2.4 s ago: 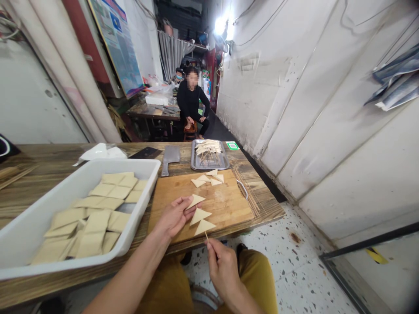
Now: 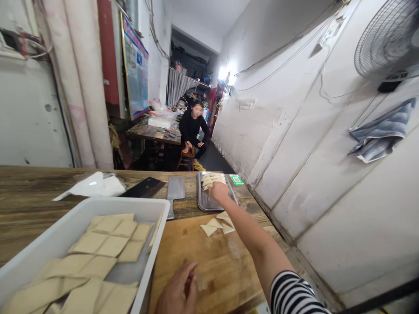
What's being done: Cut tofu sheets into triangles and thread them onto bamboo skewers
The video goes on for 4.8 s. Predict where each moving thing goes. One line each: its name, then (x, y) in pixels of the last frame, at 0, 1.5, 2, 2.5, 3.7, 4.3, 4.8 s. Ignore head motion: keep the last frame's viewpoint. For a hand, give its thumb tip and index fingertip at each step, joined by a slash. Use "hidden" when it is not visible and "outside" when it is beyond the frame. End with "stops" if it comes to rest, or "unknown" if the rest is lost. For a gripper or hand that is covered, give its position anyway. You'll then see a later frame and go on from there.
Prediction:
bamboo skewer: hidden (260, 237) (237, 275) (229, 298) (221, 297) (219, 294) (219, 294)
tofu triangle: hidden (210, 232) (211, 248) (208, 247) (203, 246) stops
left hand: (193, 277)/(198, 264) (212, 235)/(211, 227) (210, 251)/(211, 250) (206, 248)/(208, 245) (198, 247)/(200, 244) stops
right hand: (212, 190)/(215, 186) (272, 245)/(269, 249) (250, 312)/outside outside outside outside outside

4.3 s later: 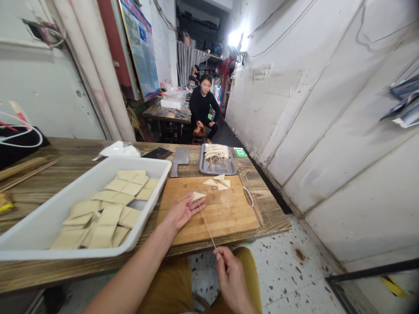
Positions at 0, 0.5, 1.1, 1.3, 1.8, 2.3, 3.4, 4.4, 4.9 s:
bamboo skewer: (207, 226) (206, 225) (205, 223) (205, 223) (203, 221) (204, 221) (204, 223) (220, 212) (228, 213)
tofu triangle: (198, 196) (198, 196) (198, 197) (199, 197) (197, 198) (198, 198) (199, 199) (220, 207) (227, 209)
left hand: (194, 196)/(195, 195) (195, 195)/(196, 195) (196, 197)/(197, 195) (196, 198)/(197, 195) (194, 194)/(196, 194) (194, 196)/(197, 195) (196, 197)/(198, 196) (218, 203)/(219, 204) (216, 181)/(212, 180)
right hand: (219, 254)/(212, 256) (214, 248)/(207, 243) (212, 246)/(205, 238) (213, 246)/(205, 237) (212, 245)/(204, 237) (212, 245)/(205, 235) (211, 249)/(204, 237) (224, 228)/(217, 223) (233, 226)/(225, 225)

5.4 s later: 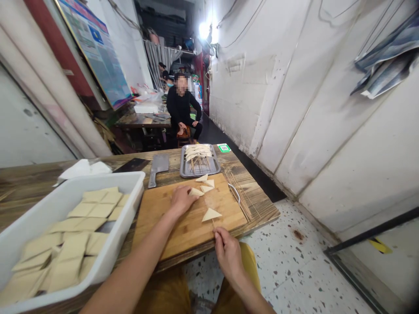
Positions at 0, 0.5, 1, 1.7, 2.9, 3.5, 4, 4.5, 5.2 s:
bamboo skewer: (211, 218) (197, 219) (194, 223) (193, 224) (194, 223) (194, 221) (199, 219) (222, 209) (216, 218)
tofu triangle: (211, 215) (200, 225) (196, 229) (196, 228) (196, 228) (196, 225) (199, 219) (223, 212) (216, 219)
tofu triangle: (196, 192) (185, 194) (183, 198) (183, 199) (185, 200) (188, 202) (195, 207) (220, 202) (212, 208)
tofu triangle: (206, 189) (206, 189) (206, 189) (206, 189) (206, 189) (206, 189) (206, 189) (207, 188) (196, 199)
left hand: (199, 197)/(197, 195) (183, 193)/(182, 194) (179, 197)/(181, 195) (180, 198)/(181, 196) (181, 198)/(182, 197) (184, 200)/(185, 199) (191, 204)/(193, 203) (208, 191)/(208, 186) (196, 203)/(200, 190)
right hand: (219, 234)/(212, 232) (211, 247)/(202, 242) (207, 250)/(197, 244) (207, 249)/(198, 244) (208, 249)/(197, 244) (207, 246)/(196, 242) (209, 238)/(201, 234) (230, 234)/(224, 227) (225, 242)/(218, 235)

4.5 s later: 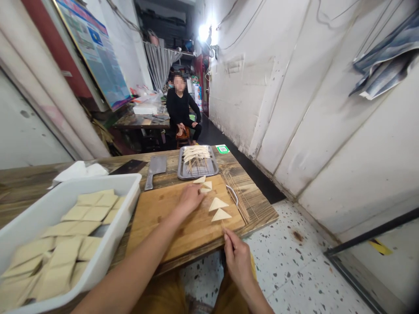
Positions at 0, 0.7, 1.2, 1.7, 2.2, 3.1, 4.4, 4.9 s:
bamboo skewer: (219, 212) (213, 221) (203, 224) (200, 226) stops
tofu triangle: (221, 215) (213, 222) (205, 228) (202, 232) stops
tofu triangle: (217, 204) (209, 210) (199, 216) (196, 218) (191, 222) (193, 223) (194, 220) (194, 219)
tofu triangle: (204, 190) (192, 202) (185, 205) (183, 200) (182, 200) (183, 202) (189, 205) (190, 207)
left hand: (205, 193)/(205, 187) (193, 205)/(197, 192) (189, 209)/(192, 205) (182, 200)/(184, 194) (179, 200)/(181, 198) (181, 201)/(183, 199) (186, 205)/(189, 203) (188, 207)/(189, 205)
right hand: (227, 237)/(221, 230) (222, 245)/(215, 238) (215, 251)/(207, 243) (213, 255)/(204, 247) (210, 258)/(200, 249) (212, 258)/(201, 250) (212, 257)/(201, 249) (211, 253)/(200, 248)

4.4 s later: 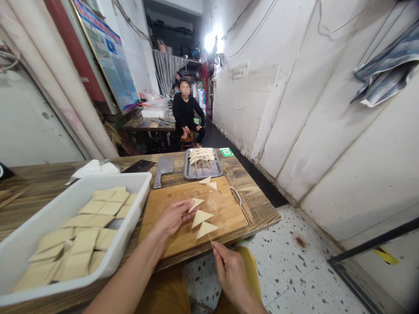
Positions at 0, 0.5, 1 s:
left hand: (193, 203)/(196, 201) (195, 205)/(196, 203) (184, 204)/(184, 199)

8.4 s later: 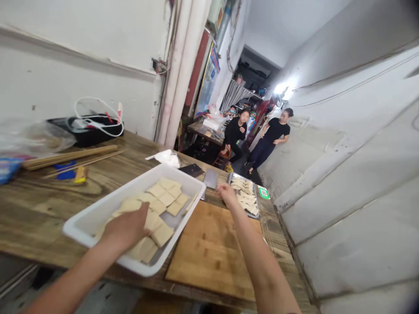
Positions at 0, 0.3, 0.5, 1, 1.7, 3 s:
steel cleaver: (209, 181) (213, 176) (221, 177) (250, 182) (241, 256) hidden
rectangular tofu sheet: hidden hidden hidden hidden (212, 249) (208, 256)
left hand: (148, 227)/(149, 207) (145, 228)/(155, 214) unknown

